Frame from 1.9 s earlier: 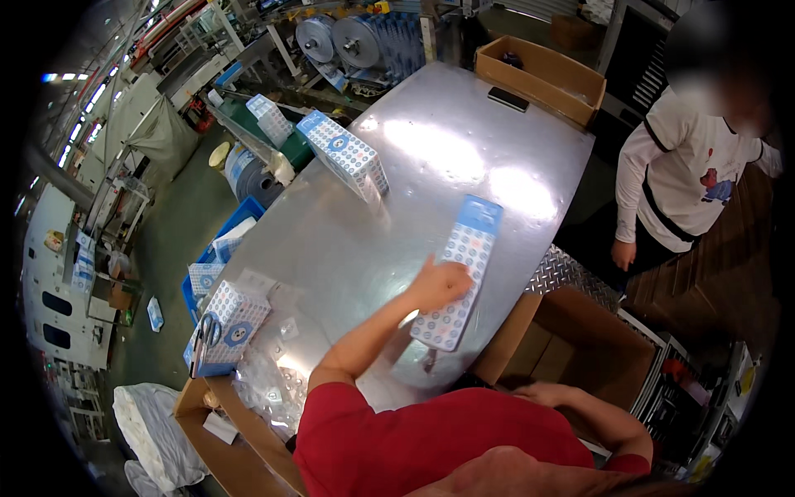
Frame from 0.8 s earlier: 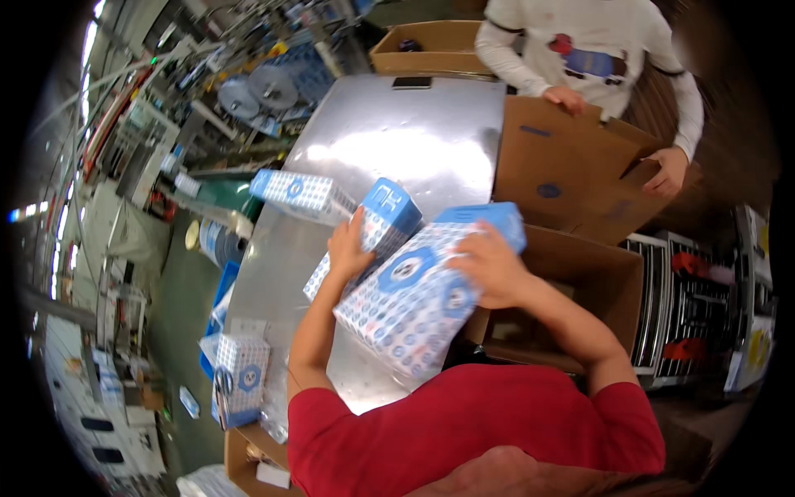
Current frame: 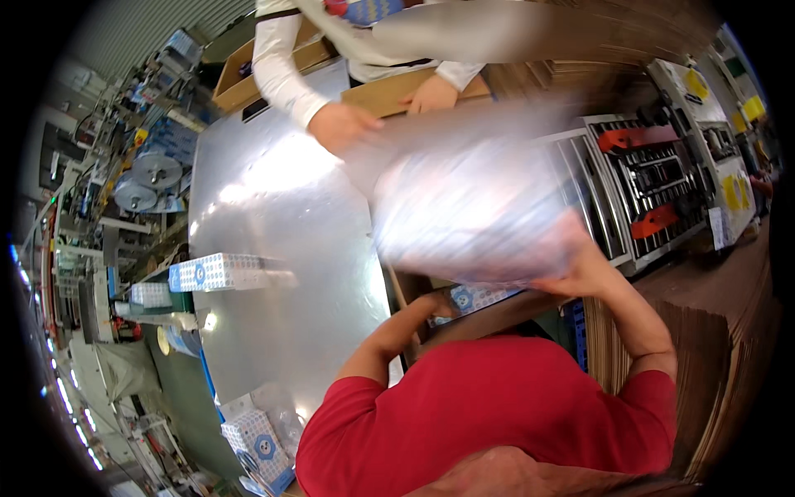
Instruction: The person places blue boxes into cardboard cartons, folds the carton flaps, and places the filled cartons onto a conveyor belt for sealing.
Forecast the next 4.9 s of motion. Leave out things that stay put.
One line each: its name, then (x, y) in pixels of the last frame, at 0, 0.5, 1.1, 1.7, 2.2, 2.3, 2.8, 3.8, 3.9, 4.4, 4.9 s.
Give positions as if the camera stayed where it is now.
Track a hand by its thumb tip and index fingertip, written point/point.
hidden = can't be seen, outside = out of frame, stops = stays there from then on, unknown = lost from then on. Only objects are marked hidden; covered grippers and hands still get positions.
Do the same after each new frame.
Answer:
blue and white patterned pack: (475, 214) (479, 263) (457, 251) stops
blue and white patterned pack: (217, 272) (217, 272) (336, 294) (337, 307) (446, 239) (584, 205) (578, 195) (490, 298) stops
blue and white patterned pack: (152, 294) (152, 294) (152, 294) (240, 308) (291, 274) (329, 235) (463, 305) hidden hidden hidden hidden
small clear plastic packet: hidden hidden hidden hidden hidden hidden hidden hidden hidden (295, 455) (280, 451)
left hand: (463, 313)/(462, 289) (290, 241)/(272, 233) (262, 246)/(253, 242) (276, 308)/(274, 303) (304, 285)/(271, 251) (319, 280)/(284, 246) (500, 283)/(500, 265) (314, 418)/(296, 426) (301, 429)/(287, 442) (300, 447)/(290, 448) (283, 454)/(284, 452)
right hand: (543, 268)/(535, 225) (481, 292)/(469, 279) (360, 284)/(319, 271) (359, 303)/(316, 289) (545, 271)/(530, 203) (620, 238)/(594, 204) (596, 266)/(587, 230) (491, 254)/(473, 233) (482, 250)/(472, 233) (509, 246)/(500, 235) (492, 238)/(482, 229)

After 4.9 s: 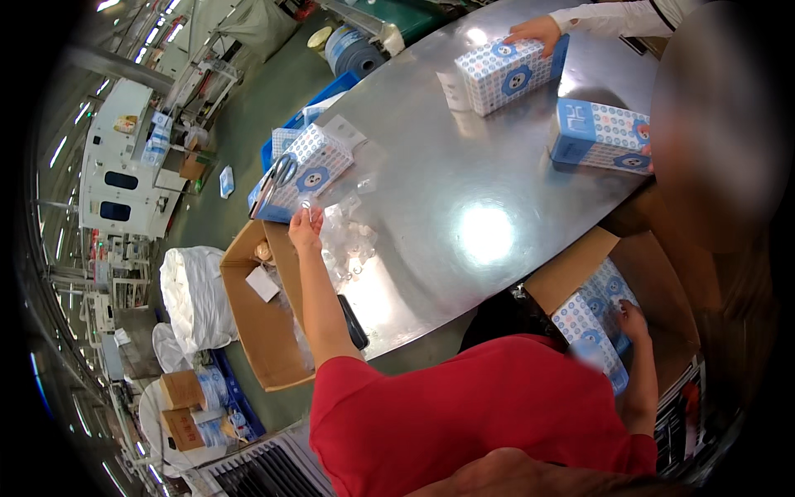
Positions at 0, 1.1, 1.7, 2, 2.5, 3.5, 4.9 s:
blue and white patterned pack: hidden hidden hidden hidden outside outside (563, 193)
small clear plastic packet: (309, 205) (613, 272) (613, 303) hidden hidden hidden hidden
small clear plastic packet: hidden (316, 212) (426, 199) (582, 278) (624, 308) hidden hidden
left hand: (309, 210)/(311, 210) (334, 208)/(314, 204) (423, 205)/(423, 201) (576, 257)/(578, 255) (580, 286)/(585, 283) (521, 258)/(529, 254) (503, 224)/(536, 196)
right hand: (618, 312)/(621, 299) (622, 280)/(622, 278) (614, 302)/(614, 297) (596, 293)/(597, 279) (616, 306)/(618, 304) (583, 290)/(578, 278) (584, 230)/(572, 200)

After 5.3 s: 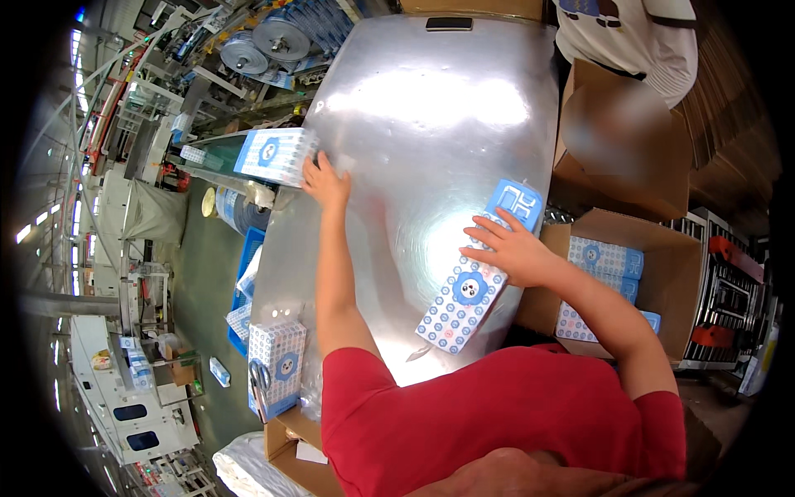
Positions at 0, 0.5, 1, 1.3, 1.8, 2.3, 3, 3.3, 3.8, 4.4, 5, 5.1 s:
blue and white patterned pack: (478, 271) (477, 268) (481, 275) (475, 278) (484, 289) (492, 288) (503, 293) (595, 340) (724, 313) (650, 259) (688, 268) (688, 268)
blue and white patterned pack: (276, 154) (318, 168) (315, 174) (301, 203) (373, 212) (382, 267) (473, 311) (529, 272) (712, 273) (651, 299) (671, 298) (671, 298)
left hand: (348, 174)/(326, 155) (386, 184)/(382, 159) (387, 161)/(390, 151) (396, 181)/(400, 182) (384, 199)/(367, 186) (400, 245)/(401, 225) (448, 262)/(418, 214) (437, 253)/(408, 206) (557, 282)/(545, 215) (597, 308)/(612, 299) (601, 269)/(602, 238) (601, 266)/(600, 235)
right hand: (505, 272)/(461, 252) (506, 272)/(466, 250) (512, 283)/(472, 255) (504, 278)/(470, 252) (472, 279)/(466, 231) (429, 308)/(430, 256) (500, 309)/(454, 308) (577, 335)/(556, 340) (713, 320)/(704, 300) (625, 291)/(626, 251) (657, 302)/(681, 270) (632, 315)/(654, 272)

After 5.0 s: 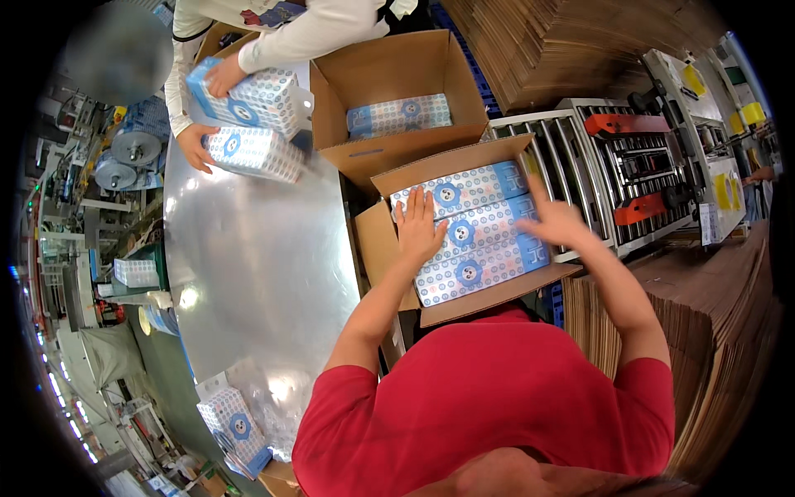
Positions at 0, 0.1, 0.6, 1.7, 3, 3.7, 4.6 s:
brown cardboard carton: (466, 231) (475, 229) (482, 225) (587, 176) (703, 198) (703, 198) hidden
left hand: (443, 223)/(428, 195) (441, 220)/(424, 193) (455, 266)/(448, 230) (501, 219)/(472, 208) (422, 298)/(423, 288) (472, 278)/(474, 269) (649, 297)/(657, 303)
right hand: (525, 223)/(540, 176) (508, 246)/(512, 193) (513, 252)/(512, 198) (571, 168)/(578, 157) (589, 302)/(589, 298) unknown

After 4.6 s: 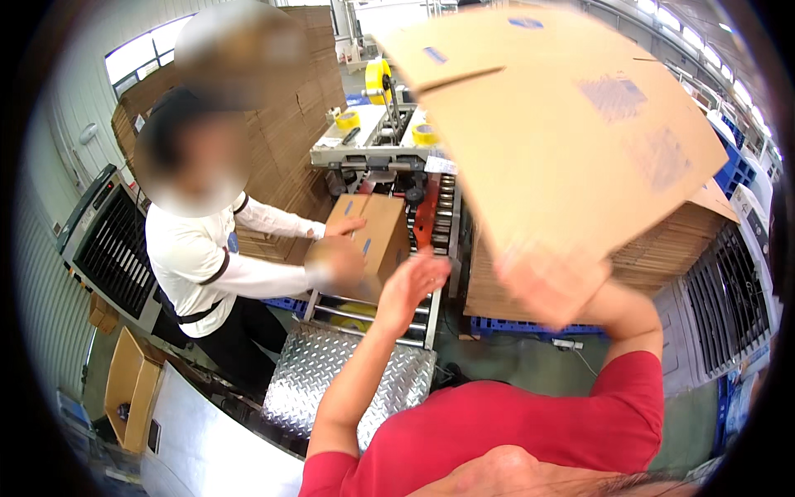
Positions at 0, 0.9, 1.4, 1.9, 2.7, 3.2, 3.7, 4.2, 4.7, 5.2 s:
brown cardboard carton: (559, 137) (345, 316) (348, 316) (302, 400) (336, 396) (378, 320) (368, 354) (344, 403) (323, 414) (323, 414)
left hand: (406, 271)/(431, 256) (306, 361)/(287, 350) (309, 389)/(307, 394) (240, 468)/(238, 473) (271, 448)/(265, 461) (363, 383)/(347, 377) (354, 410)/(326, 405) (279, 478)/(271, 479) outside outside
right hand: (515, 270)/(508, 259) (351, 289)/(339, 266) (375, 294)/(374, 277) (413, 333)/(394, 320) (317, 344)/(308, 328) (421, 249)/(412, 262) (399, 292)/(377, 286) (374, 359)/(363, 355) (304, 451)/(278, 465) (339, 492)/outside

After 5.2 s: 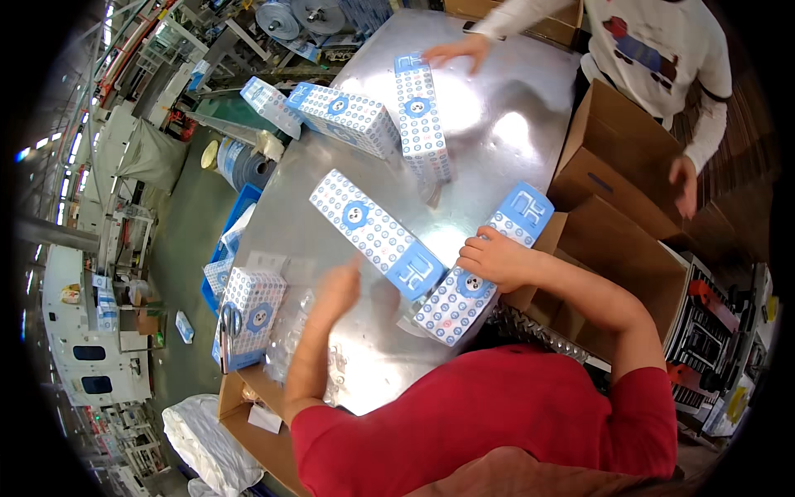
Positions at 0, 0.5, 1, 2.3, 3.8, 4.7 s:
blue and white patterned pack: (484, 267) (704, 286) (698, 305) (581, 301) stops
blue and white patterned pack: (376, 234) (505, 220) (530, 323) (561, 321) stops
blue and white patterned pack: (271, 106) (271, 106) (271, 106) (421, 179) (480, 203) (476, 257)
blue and white patterned pack: hidden hidden hidden hidden (230, 106) (348, 122)
left hand: (360, 282)/(363, 248) (447, 233)/(472, 177) (549, 333)/(560, 310) (415, 231)/(405, 183) (467, 264)/(462, 220) (377, 110)/(366, 104)
right hand: (493, 277)/(467, 262) (715, 327)/(706, 296) (678, 359)/(685, 327) (512, 250)/(498, 213) (486, 248)/(451, 208) (489, 276)/(463, 237)

